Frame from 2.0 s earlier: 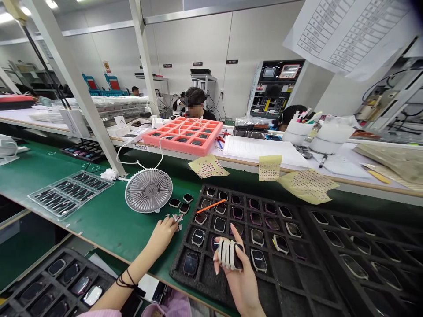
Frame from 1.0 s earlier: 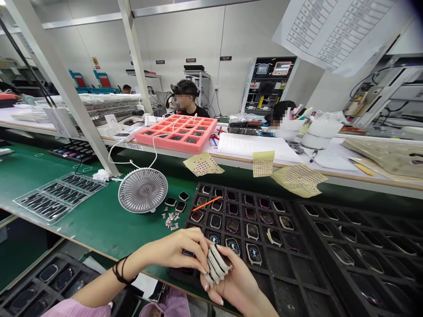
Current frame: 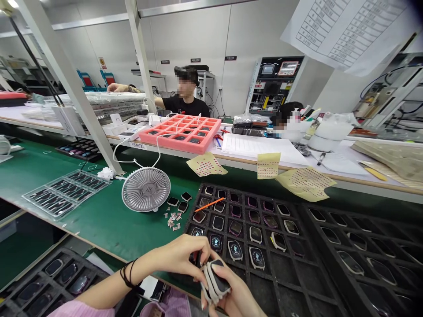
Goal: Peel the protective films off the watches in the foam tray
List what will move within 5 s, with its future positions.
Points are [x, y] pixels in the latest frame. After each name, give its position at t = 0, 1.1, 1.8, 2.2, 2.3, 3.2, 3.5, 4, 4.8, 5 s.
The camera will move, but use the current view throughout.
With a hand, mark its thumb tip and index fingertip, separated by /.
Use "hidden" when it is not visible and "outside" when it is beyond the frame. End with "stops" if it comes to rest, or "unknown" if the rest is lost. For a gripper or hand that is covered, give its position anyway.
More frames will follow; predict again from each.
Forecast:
stack of silver smartwatches: [216, 280] [223, 263] [220, 265] [218, 278] [216, 281] [218, 271] [222, 261] [234, 246] [241, 245] [240, 246]
left hand: [210, 294]/[202, 268] [191, 227]/[187, 229] [209, 269]/[207, 273] [209, 286]/[208, 280] [208, 296]/[203, 275] [174, 230]/[175, 230] [181, 221]/[183, 225] [227, 235]/[228, 235] [232, 253]/[241, 238] [233, 262]/[237, 233]
right hand: [214, 262]/[197, 248] [223, 244]/[208, 234] [218, 246]/[203, 236] [215, 255]/[197, 255] [212, 263]/[197, 256] [219, 252]/[210, 238] [224, 244]/[221, 228] [239, 241]/[248, 224] [241, 245]/[257, 228] [243, 243]/[257, 225]

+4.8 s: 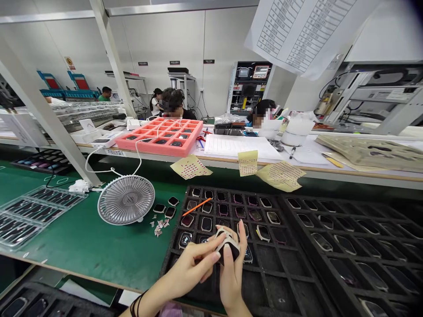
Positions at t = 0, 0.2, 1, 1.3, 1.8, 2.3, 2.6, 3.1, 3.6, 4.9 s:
stack of silver smartwatches: [227, 245] [226, 246] [233, 213] [233, 216] [235, 221] [235, 221] [244, 213] stops
left hand: [219, 255]/[227, 237] [220, 263]/[223, 233] [226, 220]/[236, 207] [230, 219]/[240, 210] [239, 230]/[243, 213] [238, 233]/[243, 213] [229, 207]/[224, 198] [218, 201]/[222, 197] [205, 190]/[206, 186] [212, 190]/[211, 187]
right hand: [227, 245]/[241, 225] [229, 243]/[241, 223] [228, 211]/[237, 192] [231, 213]/[240, 194] [236, 222]/[231, 214] [233, 221]/[232, 216] [242, 210]/[239, 205] [239, 211]/[237, 207] stops

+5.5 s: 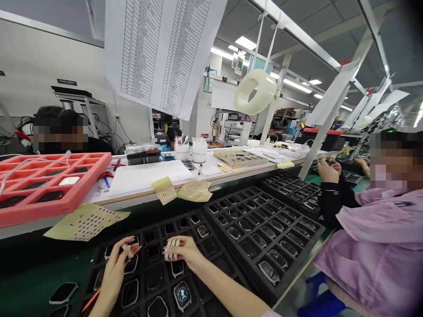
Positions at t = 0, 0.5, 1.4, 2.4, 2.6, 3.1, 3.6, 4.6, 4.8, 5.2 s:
stack of silver smartwatches: [173, 249] [202, 235] [220, 260] hidden hidden hidden hidden hidden hidden hidden
left hand: [130, 243]/[131, 239] [173, 259]/[178, 253] [212, 282]/[213, 250] outside/[232, 296] outside/[241, 285] outside outside outside outside outside
right hand: [165, 251]/[168, 242] [195, 242]/[197, 227] [215, 266]/[212, 249] [218, 260]/[213, 243] [222, 255]/[215, 243] [205, 290]/[194, 278] outside outside outside outside

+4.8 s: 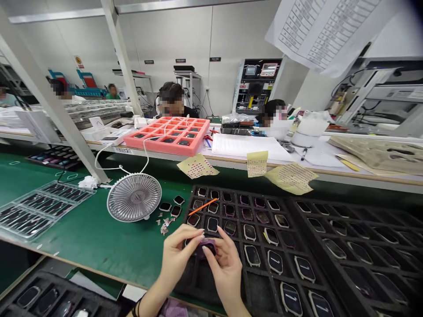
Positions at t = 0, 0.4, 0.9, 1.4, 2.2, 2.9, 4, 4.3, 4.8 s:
purple smartwatch: [208, 246] [212, 251] [213, 250] [214, 252] [220, 267] [225, 261] [224, 254] stops
left hand: [202, 237]/[205, 235] [209, 239]/[212, 237] [213, 255]/[218, 239] [211, 266]/[220, 241] [224, 279]/[226, 255] [228, 293]/[231, 252] [214, 243]/[221, 245] stops
right hand: [206, 248]/[215, 228] [212, 252]/[222, 231] [217, 247]/[229, 227] [215, 246]/[238, 214] [228, 271]/[215, 237] [228, 259]/[227, 240] [223, 260]/[227, 245] stops

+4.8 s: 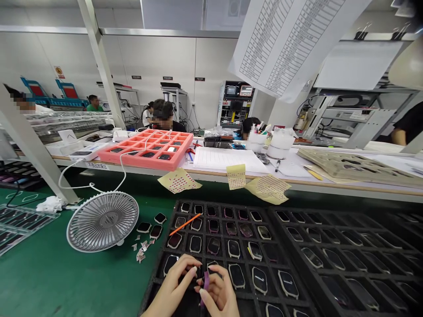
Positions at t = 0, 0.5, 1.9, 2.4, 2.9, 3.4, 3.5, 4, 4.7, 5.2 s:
purple smartwatch: [205, 283] [205, 284] [224, 300] [231, 305] outside hidden hidden hidden hidden hidden
orange stick tool: [185, 225] [185, 225] [185, 225] [185, 225] [185, 225] [193, 218] [191, 214] [165, 233] [174, 268] [178, 267]
silver smartwatch: [171, 264] [171, 264] [171, 264] [171, 264] [171, 264] [171, 264] [171, 264] [168, 267] [181, 263] [186, 260]
left hand: [195, 268]/[202, 265] [196, 267]/[202, 267] [220, 312]/[226, 275] outside/[233, 281] outside/[256, 310] [191, 221]/[190, 219] [189, 218]/[188, 219] [164, 241]/[173, 242] [170, 272]/[170, 294] [174, 273]/[176, 294]
right hand: [204, 288]/[209, 269] [206, 288]/[210, 270] [228, 294]/[226, 270] [242, 290]/[234, 261] [285, 284]/[278, 273] [208, 280]/[203, 279] [194, 277]/[188, 278] [167, 275]/[164, 263] [174, 244]/[172, 243] [180, 242]/[178, 241]

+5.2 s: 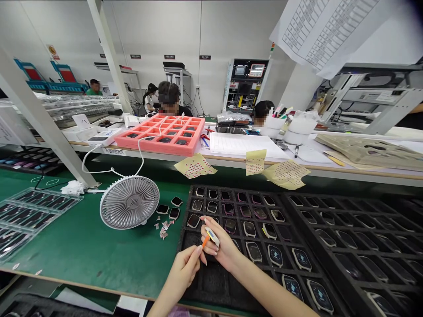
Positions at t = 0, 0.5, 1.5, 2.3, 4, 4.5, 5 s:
orange stick tool: [205, 242] [205, 243] [190, 238] [160, 236] hidden [193, 239] [190, 243]
silver smartwatch: [212, 237] [211, 239] [198, 243] [192, 238] stops
left hand: [203, 247]/[203, 264] [203, 246]/[205, 263] [200, 239]/[194, 251] [165, 235]/[160, 235] unknown
right hand: [205, 221]/[202, 221] [205, 222]/[201, 221] [194, 227]/[193, 219] [216, 244]/[210, 219] outside/[328, 303] outside/[304, 306] [232, 252]/[224, 241]

